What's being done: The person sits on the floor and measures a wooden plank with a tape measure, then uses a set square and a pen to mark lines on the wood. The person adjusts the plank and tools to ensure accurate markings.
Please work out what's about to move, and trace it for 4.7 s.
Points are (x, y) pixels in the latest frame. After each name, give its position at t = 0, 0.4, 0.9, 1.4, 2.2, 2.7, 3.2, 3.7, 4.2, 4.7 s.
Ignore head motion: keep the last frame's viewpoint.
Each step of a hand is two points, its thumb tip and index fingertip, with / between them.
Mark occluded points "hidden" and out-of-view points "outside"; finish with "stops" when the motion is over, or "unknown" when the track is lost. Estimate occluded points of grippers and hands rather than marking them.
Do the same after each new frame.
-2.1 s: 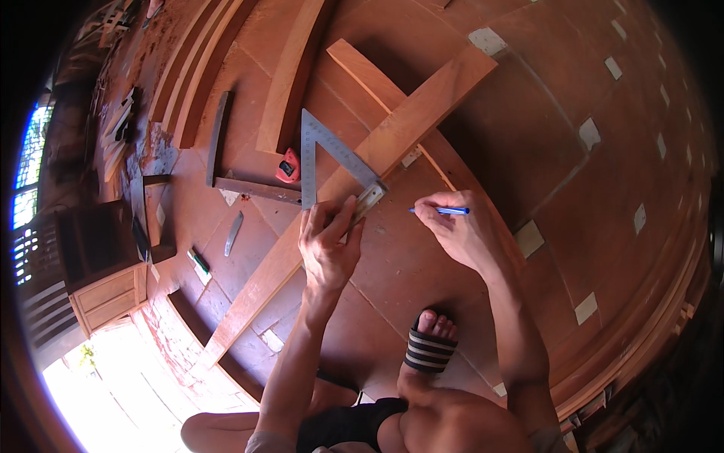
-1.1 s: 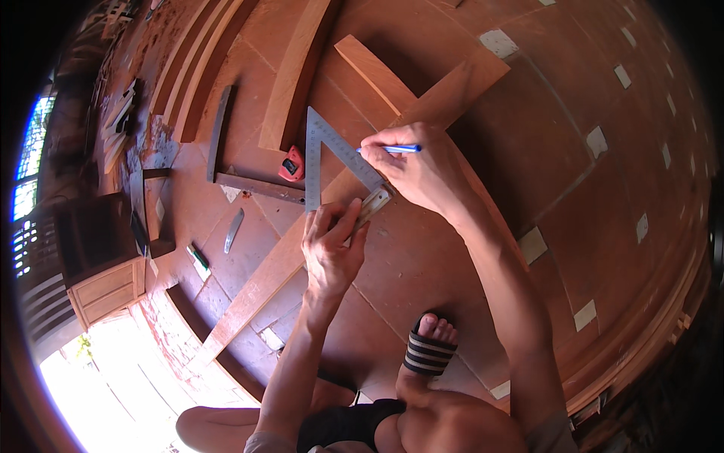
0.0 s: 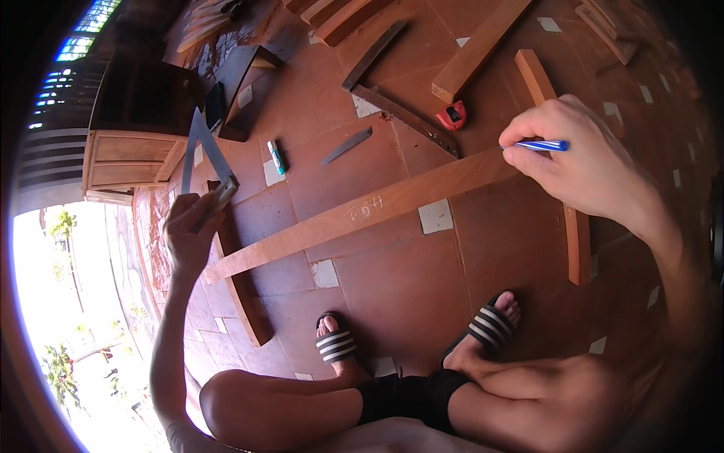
metal triangular set square: (204, 168) (322, 200) (346, 201) (348, 197) (348, 198) (356, 194) (370, 190) (368, 189) (370, 190) (327, 200)
blue ballpoint pen: (536, 145) (454, 170) (450, 260) (440, 280) (393, 212) (425, 257) (437, 258) (432, 203) (423, 235) (371, 249)
left hand: (219, 217)/(212, 192) (331, 244)/(332, 228) (351, 241)/(354, 227) (351, 242)/(355, 225) (352, 243)/(355, 224) (361, 239)/(365, 222) (372, 236)/(377, 217) (371, 236)/(376, 217) (373, 236)/(377, 216) (333, 233)/(336, 222)
right hand: (515, 151)/(519, 144) (432, 179)/(442, 176) (428, 248)/(429, 246) (421, 269)/(423, 265) (377, 207)/(380, 204) (409, 249)/(414, 246) (421, 248)/(427, 245) (412, 195)/(414, 191) (412, 230)/(418, 228) (352, 258)/(355, 235)

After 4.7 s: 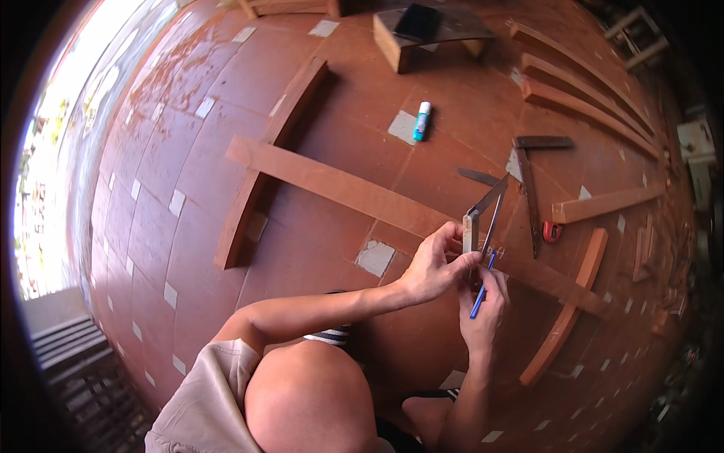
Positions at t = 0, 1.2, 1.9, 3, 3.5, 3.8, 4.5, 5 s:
metal triangular set square: (483, 221) (425, 203) (425, 207) (445, 243) (427, 206) (412, 199) (403, 198) (426, 224)
blue ballpoint pen: (483, 285) (463, 252) (472, 221) (396, 193) (402, 155) (407, 158) (394, 163) (373, 178)
left hand: (477, 254)/(471, 241) (431, 254)/(438, 243) (431, 254)/(440, 243) (433, 257)/(442, 245) (429, 253)/(440, 242) (417, 246)/(424, 240) (409, 243)/(422, 233) (409, 241)/(417, 233)
right hand: (458, 279)/(473, 263) (444, 259)/(449, 242) (455, 213)/(452, 202) (382, 203)/(394, 201) (386, 167)/(396, 164) (382, 167)/(393, 167) (369, 176)/(379, 174) (357, 195)/(368, 191)

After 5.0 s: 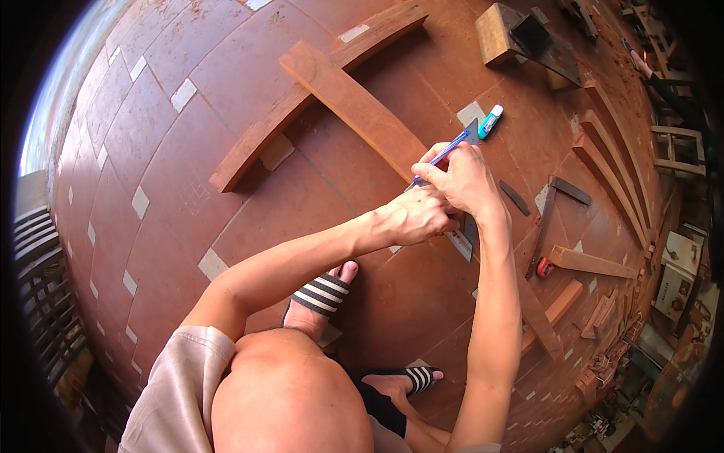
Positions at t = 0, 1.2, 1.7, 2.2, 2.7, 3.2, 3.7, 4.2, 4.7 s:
metal triangular set square: (462, 221) (378, 101) (369, 94) (369, 90) (367, 89) (372, 108) (367, 95) (382, 106) (369, 98)
blue ballpoint pen: (440, 157) (408, 172) (399, 167) (399, 167) (402, 155) (343, 52) (368, 38) (466, 183) (450, 194)
long wooden plank: (475, 221) (475, 221) (475, 221) (475, 221) (475, 221) (475, 221) (475, 221) (483, 246) (470, 226)
left hand: (439, 229)/(449, 225) (370, 156)/(379, 151) (363, 148)/(364, 144) (364, 146)/(367, 140) (364, 146)/(369, 141) (363, 143)/(366, 137) (361, 145)/(365, 143) (366, 170)/(378, 163) (361, 152)/(366, 147)
right hand: (418, 167)/(427, 166) (379, 176)/(398, 145) (376, 161)/(386, 143) (378, 158)/(387, 143) (374, 150)/(385, 131) (316, 72)/(328, 74) (344, 56)/(356, 54) (428, 198)/(441, 177) (417, 199)/(443, 168)

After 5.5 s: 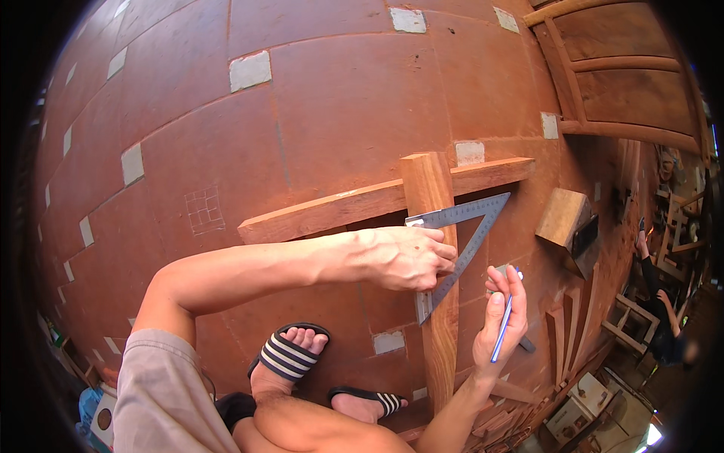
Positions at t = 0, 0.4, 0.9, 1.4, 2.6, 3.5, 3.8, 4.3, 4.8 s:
metal triangular set square: (451, 238) (453, 237) (444, 246) (444, 257) (447, 334) stops
blue ballpoint pen: (506, 317) (505, 235) (477, 203) (471, 200) (493, 404) (489, 375) (479, 341) (467, 324) (466, 322)
left hand: (417, 288)/(416, 279) (416, 285)/(417, 279) (418, 287)/(421, 279) (414, 285)/(419, 282) (416, 365)/(422, 363) stops
right hand: (500, 292)/(510, 266) (473, 218)/(471, 220) (437, 205)/(445, 208) (440, 205)/(447, 205) (482, 389)/(483, 388) (475, 361)/(474, 359) (458, 334)/(458, 333) (444, 325)/(447, 321) (443, 323)/(446, 320)

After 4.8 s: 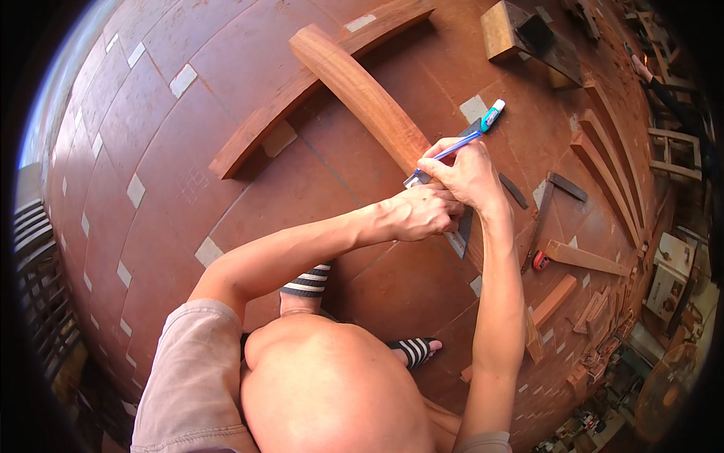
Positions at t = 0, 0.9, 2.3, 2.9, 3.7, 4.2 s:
metal triangular set square: (450, 185) (465, 205) (458, 215) (458, 215) (459, 202) (463, 206)
blue ballpoint pen: (449, 151) (509, 175) (453, 175) (464, 152) (441, 209) (449, 220)
left hand: (439, 231)/(449, 227) (451, 252)/(462, 247) (448, 246)/(457, 241) (448, 248)/(457, 242) (407, 275)/(424, 267) (375, 199)/(331, 221)
right hand: (423, 161)/(429, 161) (478, 169)/(482, 171) (437, 183)/(443, 179) (448, 163)/(455, 160) (449, 228)/(465, 227) (474, 212)/(484, 213)

